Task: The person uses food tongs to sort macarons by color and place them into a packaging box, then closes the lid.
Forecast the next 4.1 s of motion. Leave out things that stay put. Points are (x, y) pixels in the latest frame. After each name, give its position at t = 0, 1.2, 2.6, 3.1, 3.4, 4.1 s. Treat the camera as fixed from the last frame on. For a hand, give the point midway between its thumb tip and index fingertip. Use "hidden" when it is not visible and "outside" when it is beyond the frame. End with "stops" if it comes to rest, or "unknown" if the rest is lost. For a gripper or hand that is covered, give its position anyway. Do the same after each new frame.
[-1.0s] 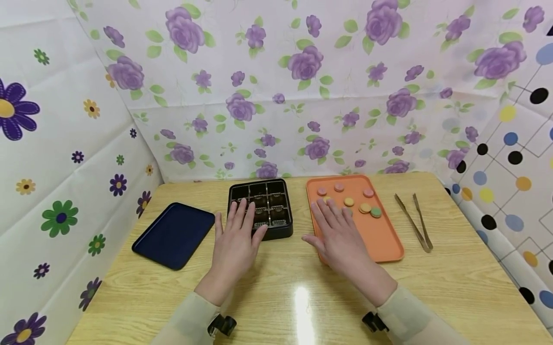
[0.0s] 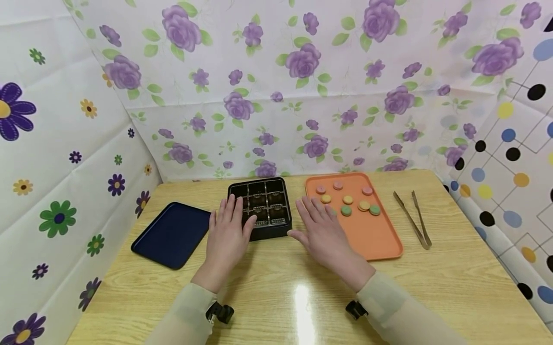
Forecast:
black compartment box: (259, 207) (260, 208) (270, 213) (275, 214) stops
left hand: (246, 206) (231, 201) unknown
right hand: (290, 215) (278, 223) (288, 231) (293, 234) (293, 235) (311, 224)

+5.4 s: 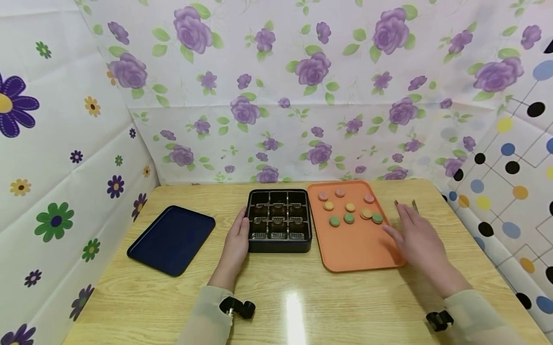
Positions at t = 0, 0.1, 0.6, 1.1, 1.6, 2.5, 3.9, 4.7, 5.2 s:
metal food tongs: (409, 207) (409, 207) (409, 207) (409, 207) (416, 224) (415, 223) (411, 211) (389, 214) (379, 219)
right hand: (385, 214) (388, 214) (403, 215) (408, 220) (409, 221) (412, 225) (404, 218) (379, 219) (368, 222)

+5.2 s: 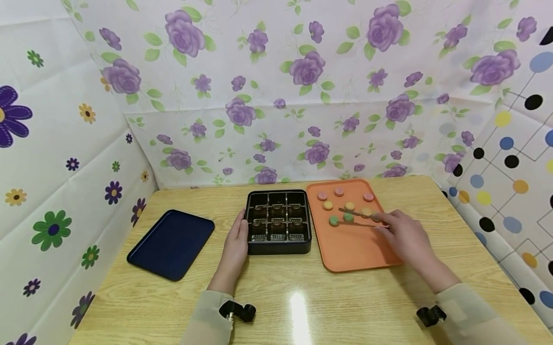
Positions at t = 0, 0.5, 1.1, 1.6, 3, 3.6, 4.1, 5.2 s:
metal food tongs: (365, 220) (359, 223) (358, 225) (359, 225) (336, 219) (323, 227) stops
green macaron: (334, 221) (334, 221) (334, 221) (334, 220) (312, 215) (298, 226) (295, 229) (295, 230)
right hand: (367, 221) (361, 225) (360, 226) (360, 227) (340, 222) (328, 230) stops

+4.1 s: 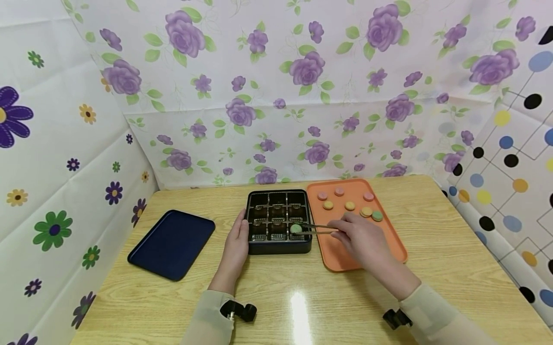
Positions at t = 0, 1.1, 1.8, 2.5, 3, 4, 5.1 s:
metal food tongs: (321, 229) (320, 228) (333, 224) (361, 218) (373, 220) stops
right hand: (325, 231) (324, 228) (337, 225) (363, 222) (375, 224) stops

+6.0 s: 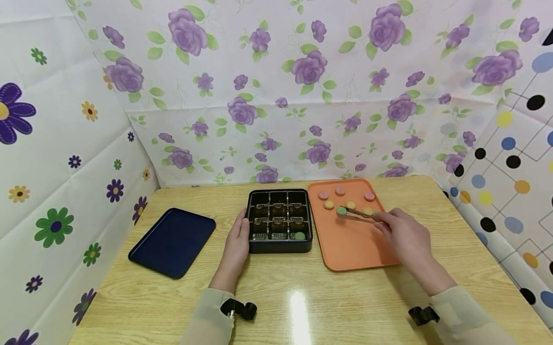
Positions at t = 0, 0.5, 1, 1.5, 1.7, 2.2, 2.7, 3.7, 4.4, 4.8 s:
metal food tongs: (365, 217) (348, 212) (330, 212) (323, 213) (322, 213) (321, 214) (320, 214) (327, 213) (346, 213) (359, 214)
green macaron: (341, 211) (324, 207) (306, 207) (298, 210) (297, 211) (296, 211) (296, 212) (297, 220) stops
right hand: (367, 221) (351, 215) (333, 214) (325, 215) (324, 216) (323, 216) (322, 217) (329, 215) (350, 217) (361, 219)

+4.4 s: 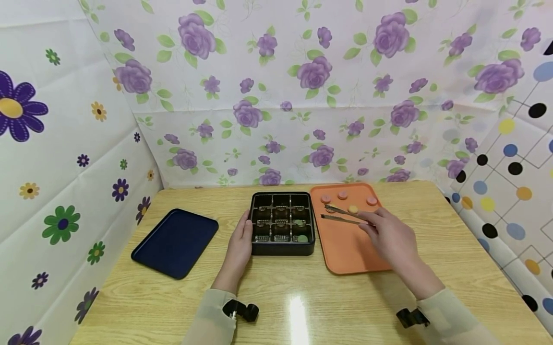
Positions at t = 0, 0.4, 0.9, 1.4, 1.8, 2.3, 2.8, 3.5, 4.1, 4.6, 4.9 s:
metal food tongs: (349, 217) (361, 217) (374, 217) (387, 219) (395, 220) (402, 225) (402, 226) (402, 229) (402, 229) (402, 226) (399, 223)
right hand: (353, 220) (364, 222) (377, 222) (390, 223) (398, 226) (403, 230) (403, 232) (403, 234) (404, 234) (403, 232) (402, 229)

